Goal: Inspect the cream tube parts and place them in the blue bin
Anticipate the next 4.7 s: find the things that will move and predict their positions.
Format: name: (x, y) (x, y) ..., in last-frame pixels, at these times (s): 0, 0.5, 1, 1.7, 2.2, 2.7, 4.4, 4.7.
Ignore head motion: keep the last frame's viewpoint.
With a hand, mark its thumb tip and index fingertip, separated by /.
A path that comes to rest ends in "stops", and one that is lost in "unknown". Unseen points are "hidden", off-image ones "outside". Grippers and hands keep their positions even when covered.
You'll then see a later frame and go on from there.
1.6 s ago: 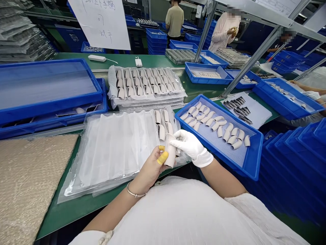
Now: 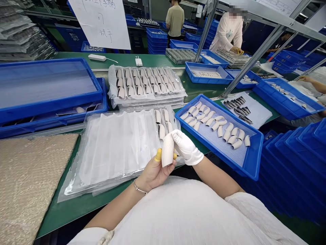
cream tube part: (168, 150) (168, 150) (165, 148) (166, 141) (164, 150) stops
cream tube part: hidden hidden hidden hidden hidden hidden (198, 122) (180, 135)
left hand: (163, 147)/(172, 152) (164, 146)/(169, 149) (160, 146)/(168, 147) (140, 143)/(149, 144) (142, 144)/(149, 146) (142, 144)/(149, 145) (147, 146)/(151, 147) (168, 151)/(166, 140)
right hand: (172, 134)/(170, 137) (168, 135)/(166, 132) (170, 136)/(168, 140) (166, 130)/(170, 135) (161, 144)/(165, 144) (163, 141)/(168, 142) (197, 112)/(198, 117) (181, 123)/(186, 127)

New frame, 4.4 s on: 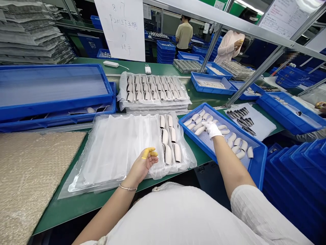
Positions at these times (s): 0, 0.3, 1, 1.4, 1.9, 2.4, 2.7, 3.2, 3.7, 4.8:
cream tube part: (202, 129) (183, 141) (172, 154) (173, 156) (173, 157) (170, 152) (172, 155) (171, 156) (170, 156) (172, 155)
left hand: (151, 149)/(154, 150) (171, 156)/(170, 144) (170, 152)/(173, 147) (172, 155)/(178, 153) (173, 156)/(177, 156) (170, 151)/(173, 152) (175, 155)/(175, 158) (176, 156)/(175, 159) (167, 152)/(174, 158) (169, 152)/(174, 154)
right hand: (201, 120)/(202, 125) (186, 129)/(190, 133) (175, 146)/(175, 141) (176, 148)/(178, 146) (175, 148)/(177, 145) (170, 173)/(169, 140) (168, 175)/(166, 142) (165, 172)/(164, 148) (166, 175)/(166, 144) (183, 131)/(183, 128)

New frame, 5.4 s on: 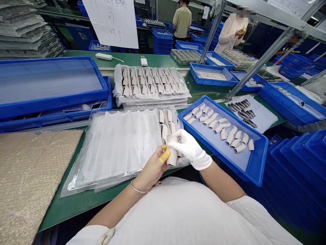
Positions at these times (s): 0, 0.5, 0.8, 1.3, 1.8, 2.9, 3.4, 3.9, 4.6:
cream tube part: (172, 152) (173, 154) (173, 157) (172, 158) (171, 153) (169, 152) (171, 153) (171, 153) (168, 152)
left hand: (170, 149)/(172, 150) (168, 153)/(175, 151) (171, 154)/(172, 153) (177, 162)/(170, 153) (166, 152)/(171, 152) (163, 152)/(174, 153) (165, 150)/(173, 152) (166, 150)/(172, 151) (166, 146)/(168, 149)
right hand: (168, 143)/(173, 139) (176, 133)/(180, 142) (170, 142)/(174, 143) (169, 147)/(173, 149) (171, 136)/(173, 141) (179, 131)/(176, 137) (169, 145)/(171, 135) unknown

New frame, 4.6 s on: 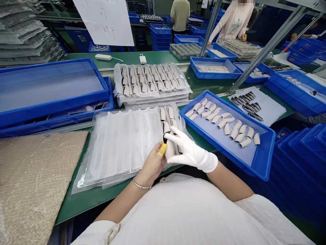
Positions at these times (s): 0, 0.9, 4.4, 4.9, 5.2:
cream tube part: (170, 149) (167, 148) (154, 118) stops
left hand: (167, 143)/(170, 146) (164, 142)/(174, 148) (159, 148)/(161, 146) (173, 146)/(171, 140) (173, 147)/(177, 145)
right hand: (169, 158)/(166, 134) (172, 138)/(170, 131) unknown

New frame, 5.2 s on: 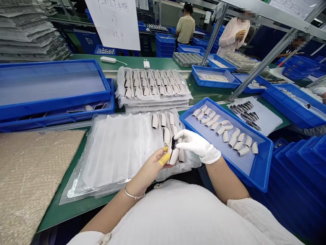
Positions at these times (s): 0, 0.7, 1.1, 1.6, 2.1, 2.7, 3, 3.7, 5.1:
left hand: (172, 152)/(176, 150) (177, 157)/(175, 157) (176, 160)/(174, 155) (175, 158)/(173, 155) (171, 152)/(175, 155) (163, 149)/(172, 151) (165, 150)/(172, 150) (167, 154)/(172, 153) (173, 154)/(170, 152)
right hand: (176, 145)/(175, 138) (173, 147)/(173, 142) (171, 146)/(173, 146) (168, 173)/(165, 140) (167, 170)/(166, 139) (168, 156)/(167, 142) (176, 136)/(177, 128) (179, 130)/(180, 134) (171, 143)/(173, 144)

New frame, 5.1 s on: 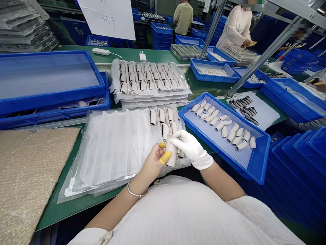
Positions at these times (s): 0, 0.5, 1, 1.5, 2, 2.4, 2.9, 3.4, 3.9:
cream tube part: (171, 151) (173, 150) (168, 149) (170, 149) (171, 151) (171, 152) (168, 149) (166, 149) (159, 150)
left hand: (173, 150)/(170, 149) (167, 147)/(177, 153) (162, 146)/(173, 148) (164, 147)/(175, 151) (166, 149)/(175, 152) (168, 147)/(175, 150) (165, 142)/(171, 145) (164, 143)/(172, 151) (153, 145)/(169, 152)
right hand: (171, 139)/(173, 141) (176, 132)/(175, 138) (171, 139)/(170, 131) (177, 128)/(176, 134) (175, 132)/(176, 124) (170, 139)/(172, 125) (170, 151)/(166, 142) (170, 143)/(168, 135) (165, 138)/(164, 141)

